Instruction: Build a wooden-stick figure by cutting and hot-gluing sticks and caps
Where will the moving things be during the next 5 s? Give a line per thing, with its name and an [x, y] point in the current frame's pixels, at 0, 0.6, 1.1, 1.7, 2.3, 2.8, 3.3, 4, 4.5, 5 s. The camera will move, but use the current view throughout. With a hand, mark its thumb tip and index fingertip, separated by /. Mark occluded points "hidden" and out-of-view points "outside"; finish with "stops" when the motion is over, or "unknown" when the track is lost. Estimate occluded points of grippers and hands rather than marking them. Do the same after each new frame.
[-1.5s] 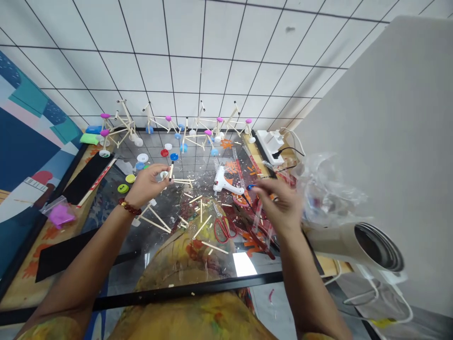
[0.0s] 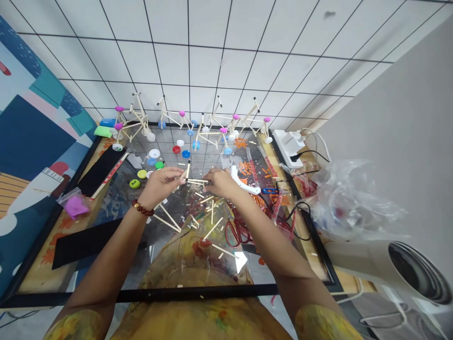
left hand: [188, 180]/[187, 178] [190, 181]/[189, 178] [187, 191]/[189, 174] [189, 190]/[188, 178] [190, 190]/[188, 178] [187, 195]/[189, 173] [188, 195]/[189, 179] [186, 195]/[187, 168] [187, 191]/[184, 170] [188, 192]/[186, 169]
right hand: [204, 188]/[203, 183] [205, 190]/[209, 189] [204, 189]/[208, 188] [205, 190]/[209, 187] [204, 190]/[209, 187] [212, 192]/[208, 182] [208, 191]/[205, 184] [208, 191]/[207, 179] [215, 183]/[210, 173] [214, 179]/[209, 174]

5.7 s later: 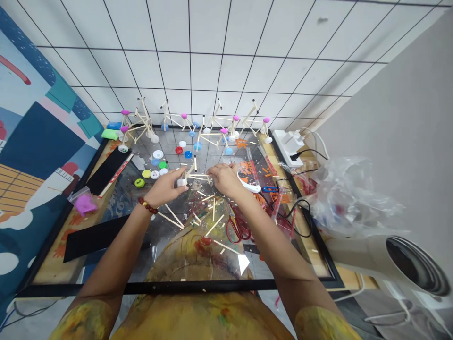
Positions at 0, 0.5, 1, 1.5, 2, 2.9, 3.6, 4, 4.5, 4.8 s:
wooden stick frame with white bottle cap: [195, 175] [196, 175] [197, 176] [198, 176] [197, 177] [169, 199] [193, 175] [194, 177] [196, 179] [197, 180]
short wooden stick piece: hidden hidden hidden hidden [211, 185] [258, 198] [216, 182] [212, 180] [212, 182] [217, 181]
left hand: [189, 186]/[189, 168] [191, 187]/[188, 163] [193, 191]/[190, 163] [184, 174]/[177, 155] [196, 183]/[192, 162] [174, 198]/[171, 195] [198, 177]/[194, 176] [196, 180]/[195, 180] [200, 184]/[197, 178] [199, 183]/[197, 179]
right hand: [213, 174]/[206, 176] [221, 176]/[214, 171] [226, 182]/[220, 178] [232, 210]/[229, 213] [212, 197]/[210, 197] [261, 200]/[260, 200] [217, 187]/[215, 183] [212, 183]/[211, 183] [211, 186]/[211, 186] [217, 188]/[214, 186]

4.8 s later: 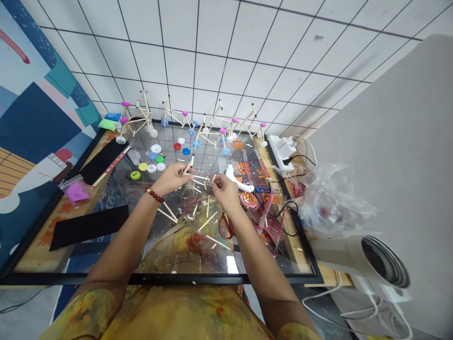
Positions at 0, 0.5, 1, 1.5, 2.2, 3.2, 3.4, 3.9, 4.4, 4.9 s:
short wooden stick piece: hidden hidden hidden hidden hidden hidden hidden [210, 194] [211, 180] [207, 184]
right hand: [213, 185]/[210, 183] [201, 191]/[199, 192] [209, 184]/[210, 182] [206, 183]/[207, 183] [209, 187]/[207, 186] [226, 224]/[221, 229] [218, 211]/[214, 212] [213, 198]/[212, 200] [210, 184]/[211, 185] [208, 183]/[209, 182]

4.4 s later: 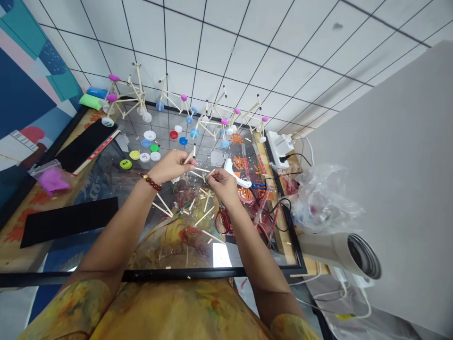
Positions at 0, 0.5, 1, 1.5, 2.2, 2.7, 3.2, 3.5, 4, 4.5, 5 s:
wooden stick frame with white bottle cap: [195, 167] [195, 172] [197, 175] [200, 180] [190, 176] [190, 175] [188, 174] [188, 173] [185, 173] [188, 178] [189, 173]
left hand: [195, 168]/[195, 168] [190, 173]/[192, 174] [194, 179]/[196, 174] [202, 192]/[226, 180] [206, 176]/[202, 181] [198, 174]/[200, 176] [193, 173]/[198, 174] [192, 173]/[197, 174] [197, 185]/[196, 183] [180, 182]/[175, 164] [182, 174]/[185, 170]
right hand: [208, 177]/[209, 179] [207, 177]/[207, 176] [208, 178]/[203, 179] [207, 178]/[201, 178] [208, 178]/[201, 177] [208, 179]/[200, 177] [207, 179]/[200, 178] [206, 179]/[201, 180] [206, 179]/[201, 179] [203, 180]/[200, 178] [203, 178]/[200, 174]

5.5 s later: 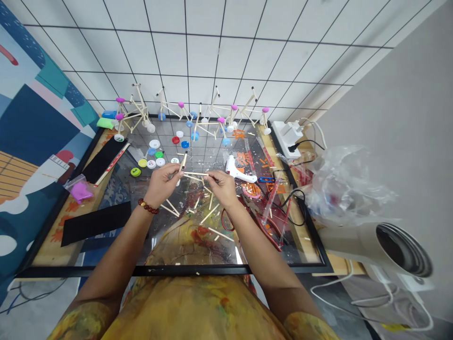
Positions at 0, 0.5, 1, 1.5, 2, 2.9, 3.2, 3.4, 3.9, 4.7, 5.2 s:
left hand: [183, 172]/[186, 171] [183, 172]/[186, 171] [184, 174]/[186, 169] [187, 184]/[183, 169] [181, 185]/[180, 169] [184, 188]/[182, 167] [189, 189]/[184, 166] [188, 192]/[185, 164] [188, 190]/[184, 170] [187, 191]/[182, 168] [185, 194]/[181, 168]
right hand: [205, 177]/[203, 176] [205, 181]/[203, 183] [205, 181]/[202, 184] [233, 186]/[228, 182] [240, 189]/[237, 187] [226, 181]/[223, 177] [231, 181]/[228, 178] [232, 182]/[229, 178] [232, 182]/[230, 179] [250, 181]/[252, 173] [207, 181]/[204, 171]

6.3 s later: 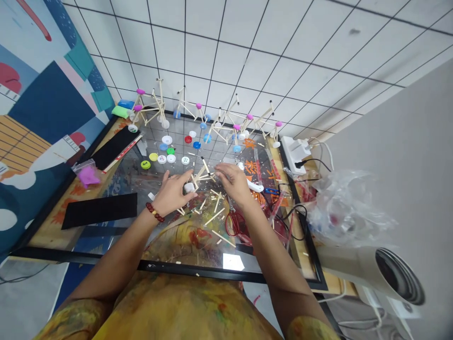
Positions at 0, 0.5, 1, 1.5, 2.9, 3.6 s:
wooden stick frame with white bottle cap: [201, 177] [199, 174] [199, 176] [204, 193] [193, 168] [186, 154]
left hand: [195, 193]/[193, 171] [193, 191]/[193, 167] [191, 192]/[191, 167] [195, 194]/[196, 171] [192, 176]/[190, 155] [186, 165]/[182, 148]
right hand: [217, 172]/[212, 170] [213, 169]/[209, 170] [211, 172]/[208, 169] [219, 170]/[213, 169] [202, 169]/[201, 169] [200, 204]/[192, 197]

